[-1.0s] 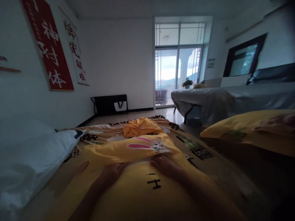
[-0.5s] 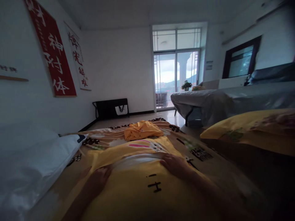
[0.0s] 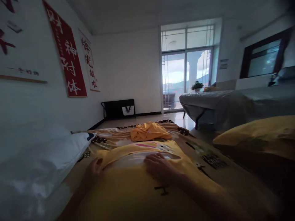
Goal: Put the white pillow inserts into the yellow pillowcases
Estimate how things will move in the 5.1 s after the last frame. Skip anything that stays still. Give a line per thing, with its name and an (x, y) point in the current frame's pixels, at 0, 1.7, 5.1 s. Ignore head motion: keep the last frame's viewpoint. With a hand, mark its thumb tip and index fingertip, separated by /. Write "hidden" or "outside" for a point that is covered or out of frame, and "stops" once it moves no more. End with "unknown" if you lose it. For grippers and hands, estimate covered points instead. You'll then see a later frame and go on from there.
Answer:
yellow bunny pillowcase with pillow inside: (141, 183) (147, 180) (143, 171)
left hand: (102, 164)/(104, 162) (101, 170)/(101, 173) (157, 156)/(161, 156)

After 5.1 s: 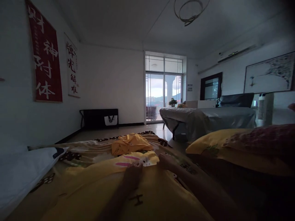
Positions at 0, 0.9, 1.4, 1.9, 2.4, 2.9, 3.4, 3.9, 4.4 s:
yellow bunny pillowcase with pillow inside: (122, 190) (121, 192) (120, 196) (120, 197) (119, 197) (120, 197) (120, 195) (121, 195) (125, 201)
left hand: (138, 170)/(141, 170) (73, 194)/(75, 196) (74, 196)/(73, 201) (69, 197)/(69, 200) (68, 197)/(71, 200) (70, 193)/(72, 191) (95, 183)/(102, 179) (80, 196)/(87, 192) (105, 163)/(108, 159)
right hand: (156, 162)/(157, 162) (156, 169)/(154, 170) (154, 170)/(155, 171) (156, 166)/(156, 167) (155, 167)/(155, 170) (155, 168)/(156, 169) (148, 169)/(141, 166) (159, 172)/(157, 173) (137, 156)/(135, 152)

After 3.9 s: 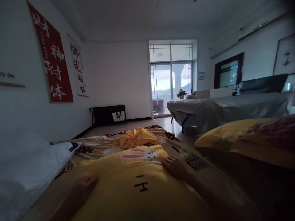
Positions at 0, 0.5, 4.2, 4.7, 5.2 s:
yellow bunny pillowcase with pillow inside: (128, 184) (131, 189) (134, 179) (134, 175) (133, 176)
left hand: (92, 183)/(99, 180) (111, 156)/(114, 152) unknown
right hand: (165, 165)/(163, 166) (142, 149)/(140, 146) (156, 151)/(156, 151) (156, 150)/(156, 150) (147, 153)/(145, 151)

